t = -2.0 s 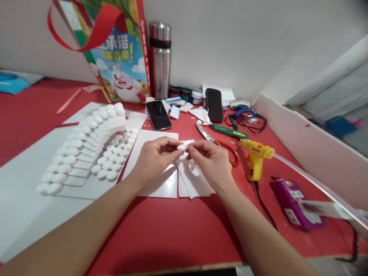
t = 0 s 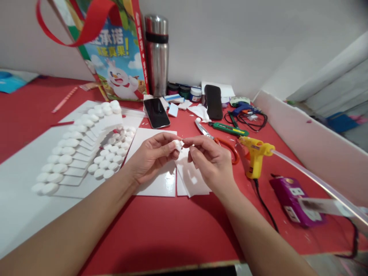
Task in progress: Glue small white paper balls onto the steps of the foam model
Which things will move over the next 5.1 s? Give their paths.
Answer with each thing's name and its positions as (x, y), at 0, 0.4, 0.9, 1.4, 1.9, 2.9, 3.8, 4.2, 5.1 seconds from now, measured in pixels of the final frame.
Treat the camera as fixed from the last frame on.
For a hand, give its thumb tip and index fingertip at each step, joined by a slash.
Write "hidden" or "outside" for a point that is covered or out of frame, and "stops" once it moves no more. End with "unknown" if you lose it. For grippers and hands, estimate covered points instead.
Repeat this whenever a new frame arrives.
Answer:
small white paper ball: (178, 145) (177, 144) (178, 146) (175, 144) (176, 147) (180, 153) (180, 158) (176, 154) (176, 154)
left hand: (180, 145)/(179, 141) (180, 144)/(179, 141) (182, 146)/(180, 143) (178, 144)/(180, 136) (178, 146)/(182, 135) (182, 152)/(190, 139) (181, 158)/(193, 147) (178, 154)/(191, 144) (177, 154)/(191, 145)
right hand: (193, 149)/(183, 144) (191, 151)/(179, 147) (192, 153)/(180, 149) (194, 151)/(179, 142) (191, 153)/(176, 147) (196, 151)/(183, 141) (195, 142)/(193, 147) (192, 144)/(188, 144) (195, 143)/(190, 147)

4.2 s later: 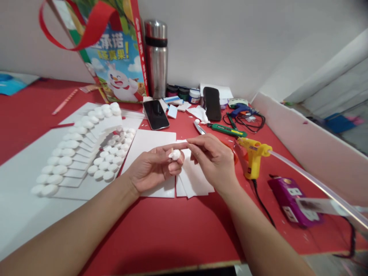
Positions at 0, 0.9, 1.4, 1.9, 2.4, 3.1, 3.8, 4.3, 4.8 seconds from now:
small white paper ball: (175, 155) (175, 155) (176, 156) (180, 152) (181, 151) (178, 142) (185, 151) stops
yellow and red handled scissors: (204, 133) (204, 133) (204, 133) (204, 133) (204, 133) (233, 154) (209, 176) stops
left hand: (177, 155)/(190, 145) (176, 155)/(190, 146) (177, 156)/(193, 145) (181, 152)/(186, 147) (182, 152)/(183, 145) (177, 144)/(177, 137) (186, 155)/(184, 147) (189, 156)/(186, 151) (189, 157)/(186, 152)
right hand: (191, 145)/(187, 145) (194, 143)/(189, 148) (195, 142)/(191, 146) (230, 125)/(228, 148) (225, 149)/(226, 157) (221, 170)/(228, 170) (195, 194)/(215, 179) (194, 191)/(214, 182) (195, 192)/(215, 186)

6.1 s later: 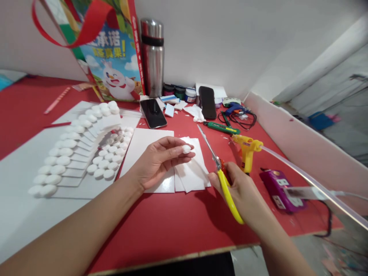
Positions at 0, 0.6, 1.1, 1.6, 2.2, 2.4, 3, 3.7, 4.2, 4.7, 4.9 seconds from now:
small white paper ball: (186, 149) (183, 145) (183, 144) (183, 144) (182, 145) (182, 146) (181, 142) stops
yellow and red handled scissors: (219, 168) (220, 156) (211, 144) stops
left hand: (186, 148)/(185, 145) (180, 144)/(183, 140) (184, 144)/(182, 138) (186, 147)/(186, 140) (184, 144)/(181, 141) (184, 146)/(182, 140) (184, 144)/(183, 139) (184, 143)/(184, 140) (181, 145)/(186, 140) (181, 148)/(188, 142) (182, 147)/(187, 138)
right hand: (208, 174)/(224, 181) (214, 160)/(227, 166) (208, 148)/(210, 154) (183, 143)/(184, 148) (184, 144)/(185, 147) (184, 144)/(186, 149) (186, 142)/(185, 146) (182, 144)/(183, 141) (180, 145)/(182, 144) (180, 146)/(182, 145) (183, 143)/(184, 142)

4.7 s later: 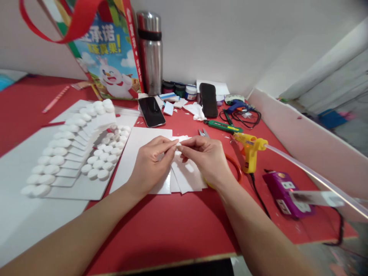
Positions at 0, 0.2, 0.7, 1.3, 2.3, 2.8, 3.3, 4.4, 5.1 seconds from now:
small white paper ball: (178, 144) (179, 143) (177, 144) (179, 143) (175, 142) (178, 142) (177, 143) (174, 145) (165, 142)
left hand: (177, 148)/(185, 142) (178, 147)/(184, 137) (178, 146)/(185, 138) (178, 147)/(186, 139) (179, 146)/(179, 138) (178, 145)/(181, 139) (178, 142)/(180, 140) (179, 146)/(177, 141) (167, 144)/(167, 138)
right hand: (176, 146)/(179, 145) (178, 143)/(181, 142) (176, 145)/(178, 143) (177, 144)/(180, 142) (180, 145)/(179, 145) (178, 145)/(180, 145) (178, 146)/(179, 145) (182, 148)/(181, 150) (183, 146)/(189, 155)

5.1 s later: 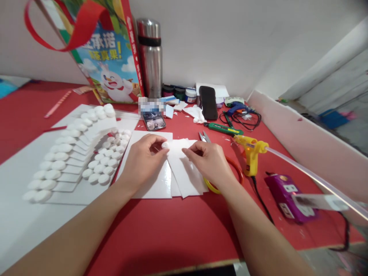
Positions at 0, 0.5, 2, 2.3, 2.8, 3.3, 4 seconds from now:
small white paper ball: (165, 146) (152, 143) (163, 138) (162, 138) (155, 133) (164, 137) (182, 144)
yellow and red handled scissors: (209, 146) (209, 146) (212, 153) (211, 153) (210, 151) (211, 154) (211, 154)
left hand: (168, 147)/(167, 142) (153, 146)/(155, 141) (159, 144)/(166, 128) (159, 144)/(167, 129) (149, 146)/(156, 125) (158, 145)/(158, 122) (166, 150)/(174, 129)
right hand: (184, 149)/(190, 158) (184, 149)/(191, 159) (210, 152)/(215, 147) (206, 151)/(212, 149) (201, 143)/(203, 141) (195, 144)/(194, 140) (177, 149)/(176, 139)

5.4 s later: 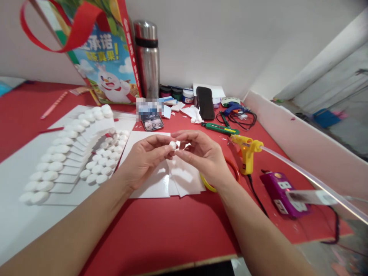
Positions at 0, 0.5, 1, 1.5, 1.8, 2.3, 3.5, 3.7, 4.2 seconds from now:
small white paper ball: (173, 145) (174, 146) (146, 138) (142, 141) (143, 142) (143, 143) hidden hidden hidden
yellow and red handled scissors: (207, 150) (207, 150) (207, 150) (207, 150) (207, 150) (218, 157) (221, 150) stops
thin white paper sheet: (183, 171) (183, 171) (183, 171) (183, 171) (183, 171) (186, 167) (183, 166) (182, 166) (182, 163)
left hand: (174, 147)/(173, 141) (176, 152)/(178, 138) (146, 140)/(149, 139) (141, 141)/(141, 143) (145, 142)/(141, 135) (191, 185)/(184, 172) (164, 141)/(165, 128) stops
right hand: (178, 150)/(181, 142) (177, 146)/(177, 149) (186, 139)/(186, 146) (206, 133)/(204, 140) (217, 158)/(224, 162) (220, 173)/(223, 167) (193, 156)/(189, 162) (177, 164)/(182, 163) (186, 159)/(187, 163)

